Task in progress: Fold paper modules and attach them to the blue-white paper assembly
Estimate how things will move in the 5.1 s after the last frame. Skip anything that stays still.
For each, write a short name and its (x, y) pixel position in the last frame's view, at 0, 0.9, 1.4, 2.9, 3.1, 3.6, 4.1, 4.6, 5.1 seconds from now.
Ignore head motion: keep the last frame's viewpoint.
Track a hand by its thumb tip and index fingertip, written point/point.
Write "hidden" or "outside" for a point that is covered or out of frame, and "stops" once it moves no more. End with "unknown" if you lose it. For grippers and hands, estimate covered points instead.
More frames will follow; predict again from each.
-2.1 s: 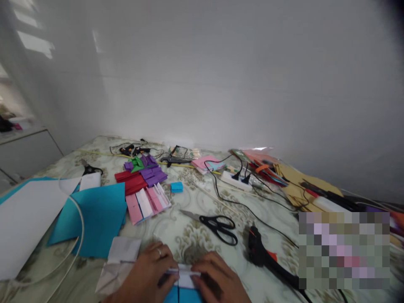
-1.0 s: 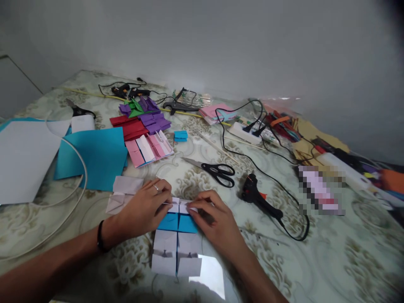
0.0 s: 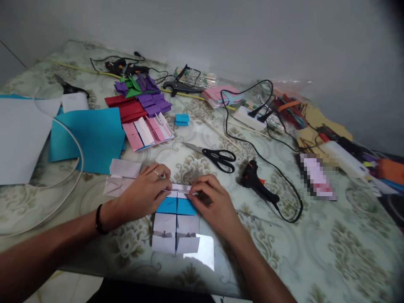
blue-white folded paper assembly: (176, 218) (178, 221) (175, 224) (171, 227) (171, 226) (174, 223) (175, 224) (176, 224) (178, 227)
left hand: (168, 187)/(169, 191) (169, 194)/(169, 195) (170, 190)/(172, 192) (158, 184)/(167, 197) (155, 188)/(158, 202) (153, 197)/(156, 203) (155, 192)/(159, 199) (160, 193)/(165, 195) (164, 200)/(166, 196)
right hand: (191, 192)/(190, 195) (186, 197)/(187, 200) (176, 198)/(171, 199) (171, 211)/(164, 211) (172, 209)/(166, 209) (178, 205)/(173, 206) (178, 204)/(173, 207) (176, 205)/(170, 206) (175, 201)/(171, 205)

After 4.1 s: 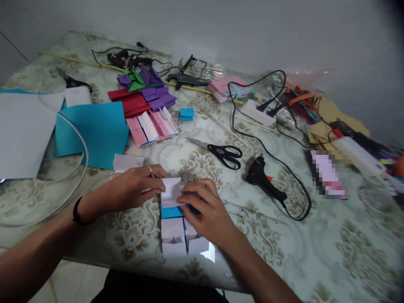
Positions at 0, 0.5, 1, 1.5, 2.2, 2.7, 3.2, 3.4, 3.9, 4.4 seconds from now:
left hand: (159, 187)/(163, 194) (164, 189)/(169, 190) (168, 195)/(171, 191) (170, 196)/(174, 197) (169, 192)/(174, 190) (165, 194)/(168, 186) (165, 196)/(160, 192) (170, 193)/(168, 183) (180, 193)/(182, 183) (188, 195)/(185, 193)
right hand: (183, 200)/(178, 202) (181, 200)/(175, 201) (180, 196)/(175, 200) (181, 195)/(178, 202) (177, 197)/(175, 192) (175, 198)/(171, 186) (175, 201)/(176, 181) (184, 197)/(184, 181) (192, 189)/(187, 180) (191, 192)/(189, 180)

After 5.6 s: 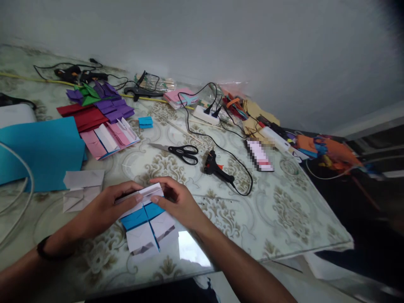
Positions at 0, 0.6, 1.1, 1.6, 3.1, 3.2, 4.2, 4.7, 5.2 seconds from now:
blue-white folded paper assembly: (148, 219) (147, 219) (149, 226) stops
left hand: (145, 194)/(148, 196) (143, 195)/(143, 197) (148, 200)/(149, 203) (147, 204)/(136, 214) stops
right hand: (150, 199)/(149, 183) (149, 202)/(147, 182) (146, 201)/(149, 198) (147, 203)/(149, 199) (149, 196)/(162, 210) (150, 195)/(162, 210) (151, 194)/(165, 210) (145, 202)/(151, 210) (146, 204)/(152, 212)

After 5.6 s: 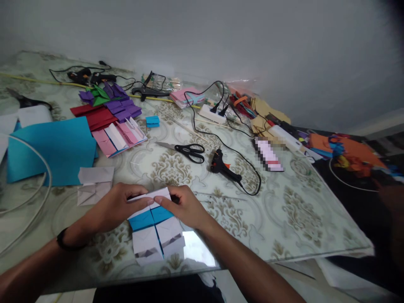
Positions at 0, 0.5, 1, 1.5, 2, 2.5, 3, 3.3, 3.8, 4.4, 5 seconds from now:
blue-white folded paper assembly: (155, 225) (155, 226) (154, 223) (154, 217) (156, 218) (152, 214) (149, 206) (149, 204) (151, 206) (151, 210) (147, 210)
left hand: (154, 198)/(143, 211) (155, 200)/(141, 211) (155, 195)/(147, 205) (155, 192)/(153, 194) (155, 194)/(146, 205) (152, 191)/(141, 201) (147, 183)/(141, 192) (147, 182)/(140, 192) (149, 185)/(142, 194) (151, 187)/(144, 195) (148, 188)/(139, 192)
right hand: (154, 198)/(161, 208) (157, 194)/(169, 209) (158, 192)/(168, 207) (160, 189)/(169, 204) (160, 188)/(173, 204) (162, 188)/(168, 205) (164, 186)/(174, 203) (168, 183)/(173, 198) (166, 184)/(173, 200) (167, 189)/(175, 203) (167, 188)/(166, 193)

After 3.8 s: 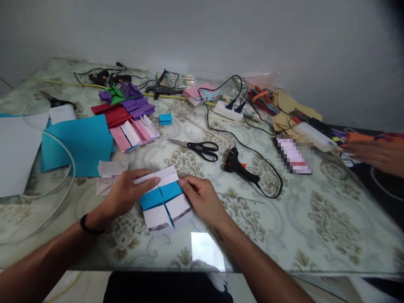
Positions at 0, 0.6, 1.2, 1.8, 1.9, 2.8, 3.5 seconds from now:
blue-white folded paper assembly: (163, 199) (163, 204) (159, 203) (159, 203) stops
left hand: (162, 179)/(155, 187) (164, 181)/(157, 189) (161, 181)/(152, 185) (160, 181)/(157, 173) (159, 182)/(158, 174) (158, 184)/(160, 177) (158, 184)/(163, 177)
right hand: (179, 179)/(185, 195) (179, 184)/(187, 198) (180, 183)/(178, 188) (168, 206)/(169, 211) (167, 206)/(168, 210) (162, 206)/(163, 208) (162, 205)/(163, 208)

